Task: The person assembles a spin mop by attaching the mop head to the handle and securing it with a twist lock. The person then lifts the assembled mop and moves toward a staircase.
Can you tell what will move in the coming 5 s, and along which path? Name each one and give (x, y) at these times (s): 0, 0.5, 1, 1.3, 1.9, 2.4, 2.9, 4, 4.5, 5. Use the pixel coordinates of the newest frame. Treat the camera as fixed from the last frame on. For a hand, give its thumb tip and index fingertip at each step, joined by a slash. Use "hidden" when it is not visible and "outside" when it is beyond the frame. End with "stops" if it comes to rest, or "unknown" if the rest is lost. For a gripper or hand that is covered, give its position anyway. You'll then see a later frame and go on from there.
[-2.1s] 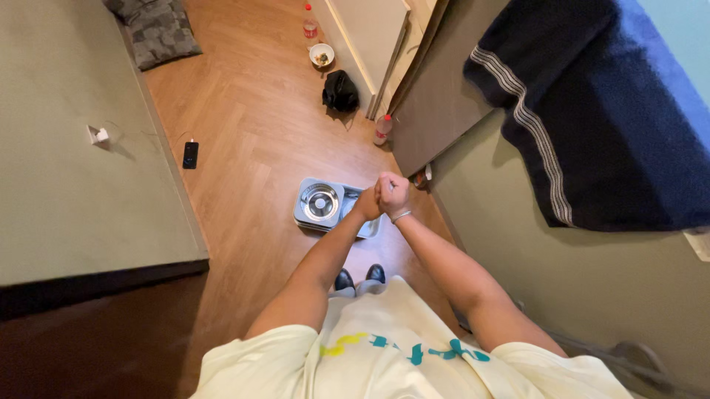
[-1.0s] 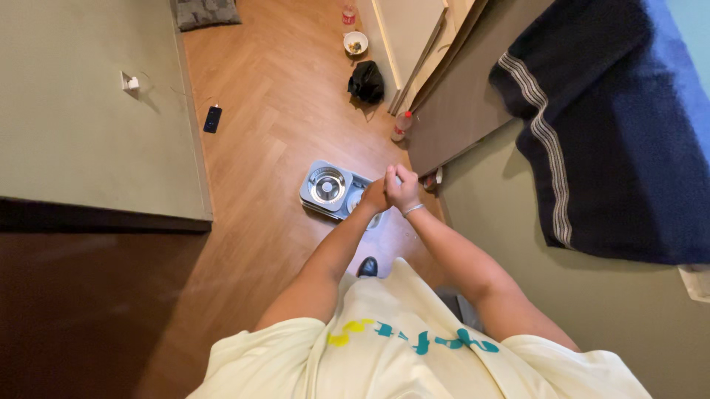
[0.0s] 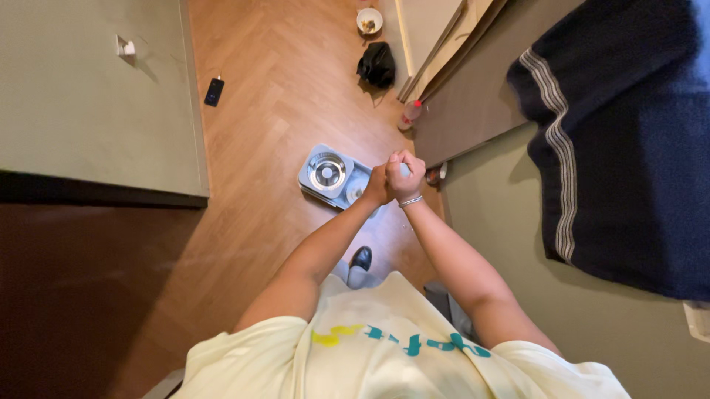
spin mop with white handle grip: (364, 190) (372, 186) (415, 154) (396, 178) (436, 141) (407, 182) (422, 134) (420, 140) (386, 182) (374, 183)
left hand: (405, 173)/(401, 166) (427, 148)/(431, 133) (414, 167)/(413, 155) (396, 183)/(393, 176) (427, 157)/(424, 155) (410, 187)/(409, 175) (418, 150)/(415, 142) (417, 161)/(419, 146) (393, 187)/(392, 174) (415, 138)/(416, 121)
right hand: (392, 153)/(396, 169) (407, 116)/(419, 129) (402, 135)/(405, 149) (378, 167)/(383, 177) (420, 123)/(422, 141) (388, 170)/(396, 179) (405, 120)/(409, 141) (397, 132)/(405, 147) (368, 169)/(376, 178) (398, 113)/(408, 120)

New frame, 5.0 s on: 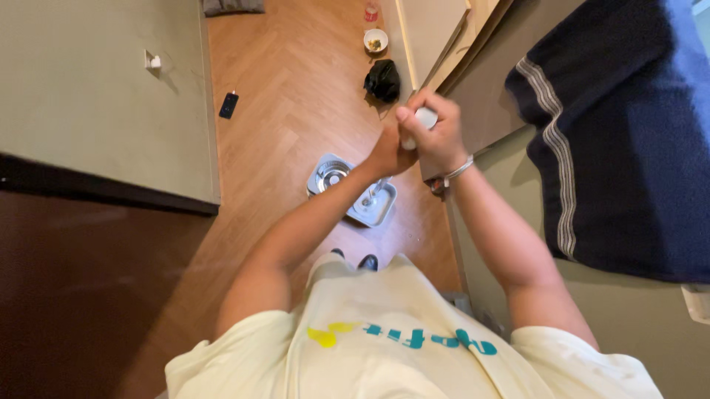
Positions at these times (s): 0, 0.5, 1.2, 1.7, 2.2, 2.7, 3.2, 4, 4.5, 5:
spin mop with white handle grip: (380, 185) (397, 179) (420, 143) (391, 186) (375, 193) (385, 187) (382, 193) stops
left hand: (420, 144)/(421, 128) (400, 188)/(399, 177) (419, 161)/(421, 147) (391, 197)/(388, 189) (423, 148)/(420, 132) (421, 168)/(411, 150) (424, 161)/(420, 148) (411, 177)/(408, 172) (429, 147)/(429, 131) (403, 171)/(398, 168)
right hand: (404, 117)/(413, 123) (378, 168)/(387, 178) (392, 131)/(406, 144) (374, 178)/(381, 187) (387, 116)/(401, 134) (384, 141)/(400, 157) (391, 131)/(403, 150) (388, 151)/(396, 169) (403, 105)/(420, 129) (379, 152)/(389, 168)

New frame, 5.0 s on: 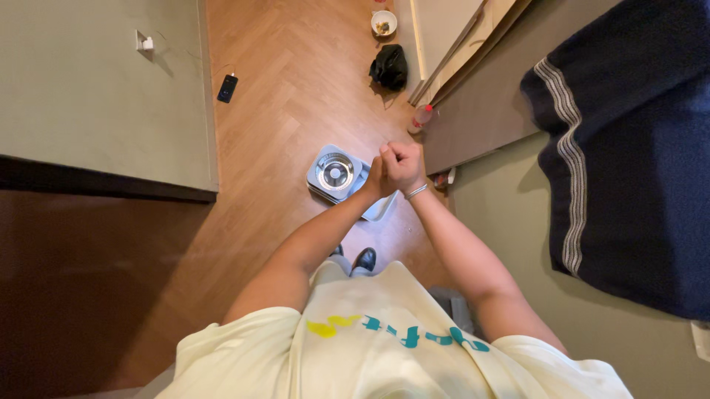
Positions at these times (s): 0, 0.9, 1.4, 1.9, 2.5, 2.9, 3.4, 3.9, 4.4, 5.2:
spin mop with white handle grip: (379, 186) (384, 181) (380, 193) (382, 193) (375, 202) (378, 194) stops
left hand: (407, 166)/(402, 163) (420, 155)/(418, 147) (412, 179)/(412, 164) (425, 149)/(423, 140) (405, 179)/(403, 170) (434, 142)/(430, 135) (412, 173)/(411, 162) (437, 152)/(436, 139) (419, 170)/(417, 165) (430, 155)/(425, 151)
right hand: (382, 149)/(392, 166) (395, 132)/(402, 156) (380, 160)/(390, 171) (392, 117)/(399, 145) (380, 155)/(393, 168) (408, 98)/(412, 127) (394, 148)/(399, 164) (413, 116)/(421, 140) (406, 144)/(408, 164) (417, 113)/(414, 143)

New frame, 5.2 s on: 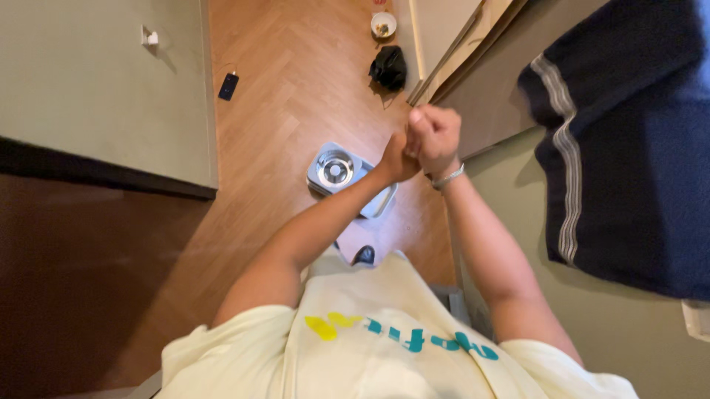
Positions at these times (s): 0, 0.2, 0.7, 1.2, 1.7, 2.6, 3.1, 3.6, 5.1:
spin mop with white handle grip: (384, 186) (387, 184) (378, 195) (385, 188) (375, 200) (373, 197) (378, 190) (376, 194) (372, 186)
left hand: (429, 151)/(424, 147) (422, 169)/(418, 165) (421, 171)/(418, 155) (418, 167)/(411, 167) (408, 182)/(407, 167) (400, 184)/(398, 175) (430, 148)/(430, 135) (408, 180)/(407, 171) (416, 165)/(422, 147)
right hand: (419, 105)/(415, 135) (412, 134)/(412, 157) (380, 153)/(397, 163) (408, 135)/(404, 158) (376, 160)/(388, 170) (378, 160)/(385, 175) (410, 108)/(418, 134) (393, 152)/(395, 168) (391, 127)/(404, 149)

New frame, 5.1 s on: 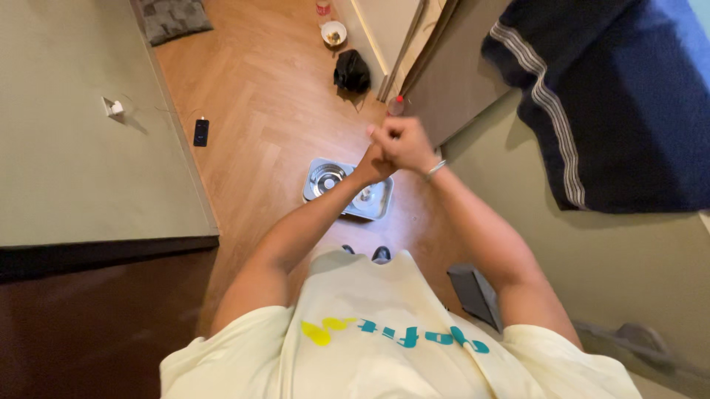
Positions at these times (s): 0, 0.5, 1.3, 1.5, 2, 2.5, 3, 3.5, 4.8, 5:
spin mop with white handle grip: (369, 190) (379, 177) (378, 180) (384, 179) (391, 175) (386, 192) (372, 178) (406, 137) (382, 158) (380, 179)
left hand: (405, 158)/(405, 139) (408, 157)/(405, 150) (422, 148)/(422, 131) (420, 148)/(418, 139) (398, 183)/(395, 173) (395, 197)/(394, 185) (396, 132)/(391, 115) (404, 149)/(397, 147) (388, 168)/(380, 162) (388, 182)/(384, 169)
right hand: (373, 129)/(390, 146) (400, 123)/(399, 144) (405, 100)/(411, 129) (409, 111)/(409, 139) (383, 158)/(383, 176) (369, 181)/(377, 187) (368, 128)/(376, 129) (389, 126)/(395, 140) (367, 150)/(373, 162) (366, 172)/(372, 182)

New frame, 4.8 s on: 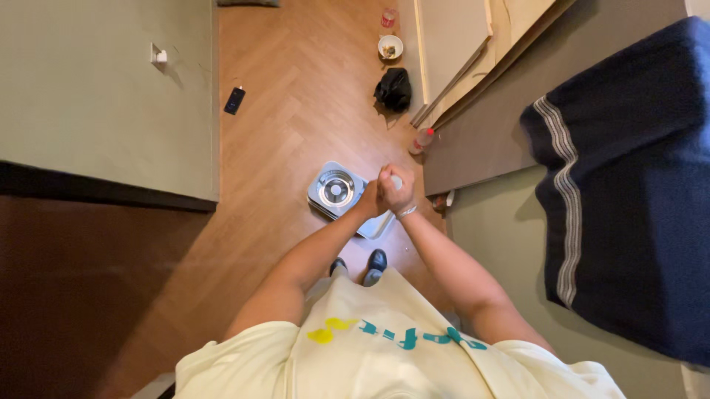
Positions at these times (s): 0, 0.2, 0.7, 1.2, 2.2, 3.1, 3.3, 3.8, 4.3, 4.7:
spin mop with white handle grip: (396, 183) (387, 202) (383, 198) (409, 188) (373, 211) (399, 191) (379, 205) (429, 161) (402, 201) (378, 203)
left hand: (399, 194)/(393, 185) (395, 206)/(395, 192) (436, 168)/(438, 153) (409, 198)/(409, 187) (429, 163)/(427, 154) (411, 194)/(409, 181) (428, 173)/(428, 153) (426, 175)/(426, 166) (406, 206)/(407, 194) (414, 189)/(410, 171)
right hand: (382, 172)/(385, 185) (375, 192)/(378, 203) (425, 122)/(428, 141) (397, 175)/(398, 189) (407, 126)/(417, 155) (379, 180)/(387, 187) (404, 153)/(414, 155) (408, 151)/(417, 166) (387, 183)/(393, 195) (389, 182)/(399, 178)

